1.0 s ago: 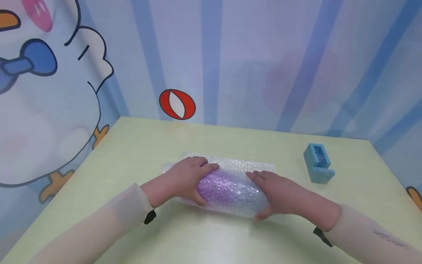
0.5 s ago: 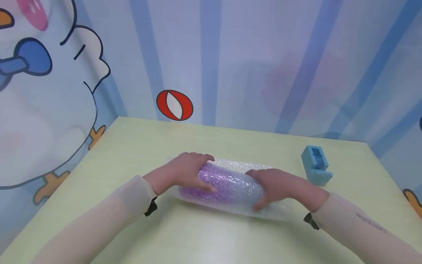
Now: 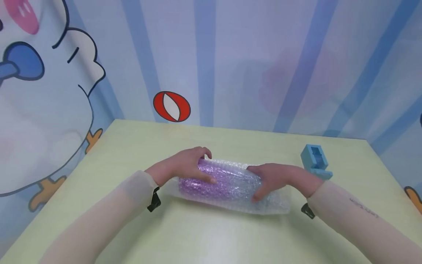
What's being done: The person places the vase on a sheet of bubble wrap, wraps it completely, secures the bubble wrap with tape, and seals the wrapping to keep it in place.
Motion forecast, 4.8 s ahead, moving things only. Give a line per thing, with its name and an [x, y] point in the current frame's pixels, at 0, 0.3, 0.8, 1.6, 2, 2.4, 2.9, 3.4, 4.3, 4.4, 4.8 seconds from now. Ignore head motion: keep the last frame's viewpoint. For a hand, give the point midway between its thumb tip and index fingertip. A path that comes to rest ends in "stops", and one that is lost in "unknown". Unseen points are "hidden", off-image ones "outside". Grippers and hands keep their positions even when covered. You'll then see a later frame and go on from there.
purple and blue vase in bubble wrap: [228, 186] [227, 186] [227, 186] [228, 182] [227, 180] [228, 178] [229, 174] [229, 169] stops
left hand: [213, 167] [212, 168] [212, 167] [213, 162] [211, 161] [214, 168] [209, 166] [210, 160] [208, 156] stops
right hand: [245, 179] [245, 178] [244, 176] [247, 174] [248, 173] [247, 182] [249, 175] [249, 168] [249, 164] [250, 164] [252, 166]

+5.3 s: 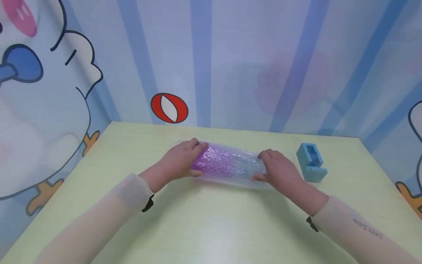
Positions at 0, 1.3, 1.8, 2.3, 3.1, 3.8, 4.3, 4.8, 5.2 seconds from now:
purple and blue vase in bubble wrap: [228, 164] [228, 158] [230, 161] [229, 161] [228, 161] [229, 160] [232, 175] [231, 170] [231, 169]
right hand: [252, 166] [253, 160] [253, 161] [253, 160] [252, 156] [254, 162] [255, 171] [254, 164] [254, 162]

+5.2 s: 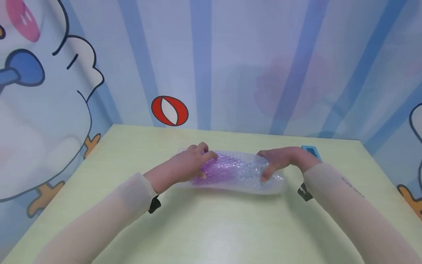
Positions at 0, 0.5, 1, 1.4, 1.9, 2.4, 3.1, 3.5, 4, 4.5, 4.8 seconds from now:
purple and blue vase in bubble wrap: [231, 171] [229, 169] [230, 165] [228, 160] [229, 158] [230, 160] [231, 159] [229, 165] [229, 162] stops
left hand: [210, 165] [211, 172] [210, 163] [212, 158] [210, 155] [211, 156] [214, 157] [213, 156] [211, 153] [210, 161] [210, 159]
right hand: [254, 164] [254, 162] [254, 157] [247, 168] [252, 159] [251, 172] [253, 164] [252, 158] [254, 153] [250, 159] [252, 161]

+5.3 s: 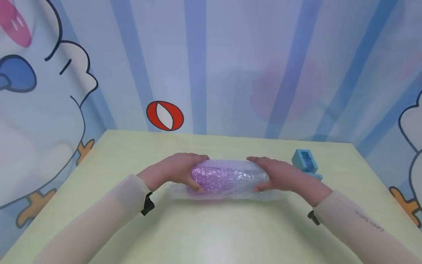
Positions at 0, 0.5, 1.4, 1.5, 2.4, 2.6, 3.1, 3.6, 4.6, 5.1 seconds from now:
purple and blue vase in bubble wrap: [228, 180] [226, 175] [225, 175] [225, 175] [222, 175] [221, 174] [219, 172] [217, 171] [227, 182] [228, 184]
left hand: [206, 170] [205, 166] [207, 171] [206, 172] [209, 176] [209, 176] [211, 176] [213, 177] [232, 186] [226, 186]
right hand: [247, 171] [248, 166] [248, 166] [247, 169] [250, 165] [249, 163] [247, 158] [242, 153] [242, 148] [242, 145]

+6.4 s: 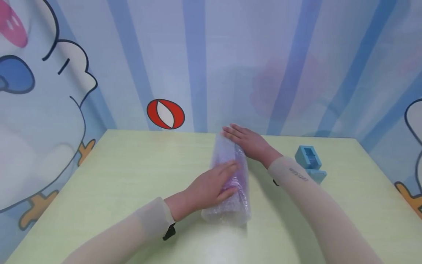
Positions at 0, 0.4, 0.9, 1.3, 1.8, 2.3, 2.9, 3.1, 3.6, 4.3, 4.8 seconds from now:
right hand: [231, 137] [233, 136] [232, 138] [231, 134] [234, 136] [257, 137] [291, 153] [310, 160] [317, 175] [308, 178] [307, 178]

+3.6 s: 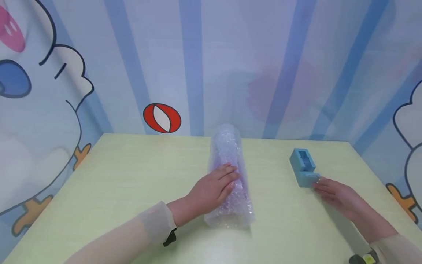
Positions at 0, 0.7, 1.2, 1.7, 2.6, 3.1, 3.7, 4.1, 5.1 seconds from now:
piece of clear tape: hidden [313, 180] [312, 180] [307, 190] [249, 154] [230, 153] stops
right hand: [311, 176] [303, 180] [301, 180] [297, 188] [248, 153] [230, 152] stops

